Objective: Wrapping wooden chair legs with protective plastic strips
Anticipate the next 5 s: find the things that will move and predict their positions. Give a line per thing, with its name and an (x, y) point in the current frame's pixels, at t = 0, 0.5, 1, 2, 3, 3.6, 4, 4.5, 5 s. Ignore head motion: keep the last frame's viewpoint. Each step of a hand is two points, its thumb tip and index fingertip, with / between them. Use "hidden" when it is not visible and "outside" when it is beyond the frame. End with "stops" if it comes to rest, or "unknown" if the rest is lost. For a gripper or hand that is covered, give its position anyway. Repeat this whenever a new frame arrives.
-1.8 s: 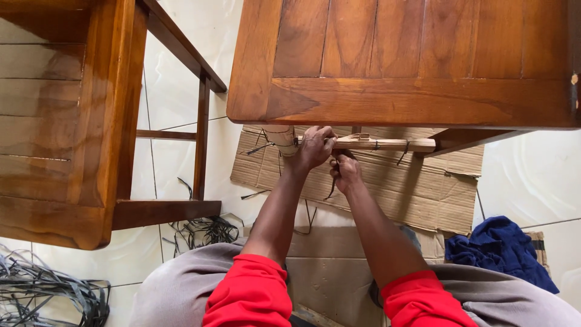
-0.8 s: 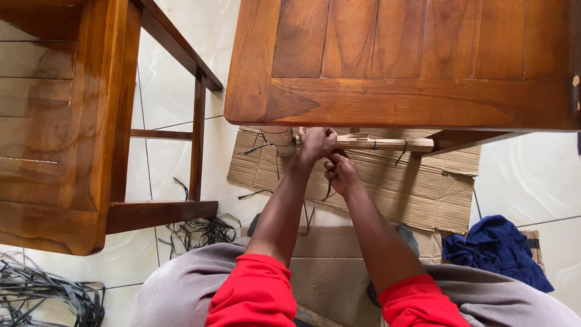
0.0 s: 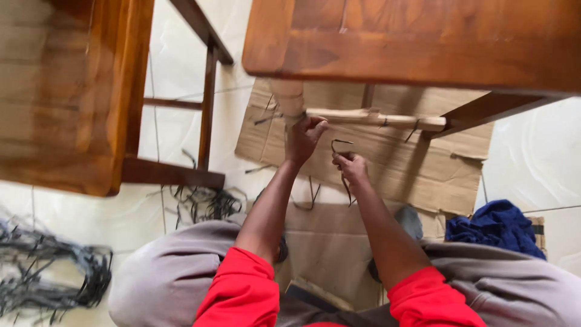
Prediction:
short black plastic strip: (340, 165) (326, 209) (304, 179) (261, 183) stops
long black plastic strip: hidden hidden hidden (211, 209) (290, 185) (278, 202) (278, 174) (271, 179) (250, 183)
left hand: (325, 126)/(325, 121) (290, 191)/(281, 187) (265, 191)/(265, 190) (216, 205)/(213, 207) (288, 202)/(289, 201) (250, 202)/(250, 198) (227, 219)/(224, 216) (223, 219)/(220, 218) (231, 181)/(229, 177)
right hand: (333, 155)/(336, 156) (317, 215)/(318, 216) (299, 193)/(300, 188) (256, 201)/(256, 196) (295, 148)/(291, 147) (286, 173)/(293, 168) (271, 178)/(280, 173) (262, 189)/(268, 181) (263, 169)/(260, 168)

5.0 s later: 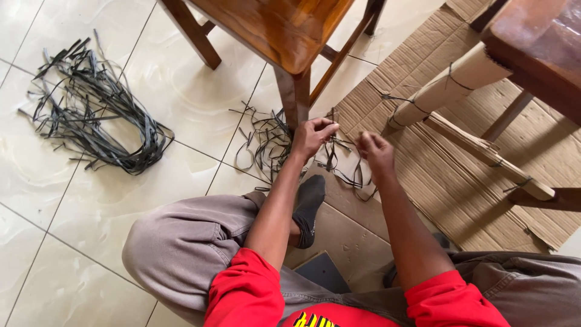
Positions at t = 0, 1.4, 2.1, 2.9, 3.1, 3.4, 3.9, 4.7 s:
long black plastic strip: (348, 141) (423, 192) (447, 197) (438, 156) (435, 156) (435, 157) (434, 160) (454, 129)
left hand: (338, 128)/(335, 125) (376, 195)/(372, 194) (429, 164)/(441, 153) (460, 132)/(457, 132) (455, 133)/(455, 129) (457, 134)/(444, 136) (454, 130)/(453, 129) (467, 119)/(464, 121)
right hand: (365, 135)/(361, 133) (500, 172)/(496, 174) (464, 174)/(464, 170) (451, 144)/(455, 144) (455, 145)/(460, 146) (458, 143)/(461, 146) (458, 144)/(464, 147) (462, 128)/(460, 134)

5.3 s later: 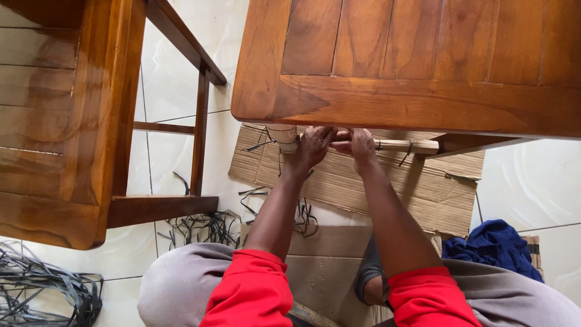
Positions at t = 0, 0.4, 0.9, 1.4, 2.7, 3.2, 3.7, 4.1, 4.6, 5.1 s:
left hand: (332, 132)/(337, 128) (334, 134)/(338, 138) (334, 132)/(335, 138) (332, 131)/(336, 132) (330, 148)/(343, 134) (336, 147)/(338, 144) (335, 145)/(337, 142) (330, 144)/(337, 142) (335, 145)/(338, 143) (333, 138)/(334, 134)
right hand: (353, 120)/(341, 124) (354, 162)/(349, 155) (329, 154)/(327, 154) (330, 162)/(329, 161) (340, 152)/(339, 151) (342, 147)/(355, 143) (339, 148)/(340, 146) (337, 150)/(335, 147) (344, 150)/(341, 144) (339, 145)/(342, 147)

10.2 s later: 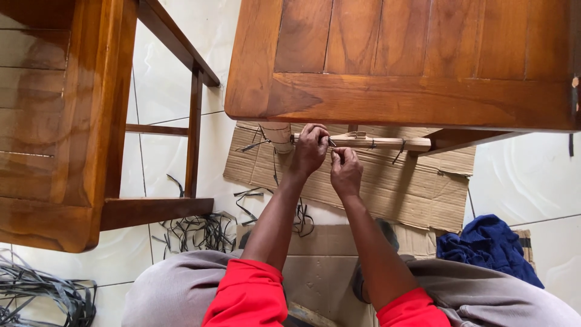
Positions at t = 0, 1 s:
left hand: (325, 139)/(327, 138) (340, 138)/(345, 130)
right hand: (334, 154)/(334, 153) (395, 153)/(397, 154)

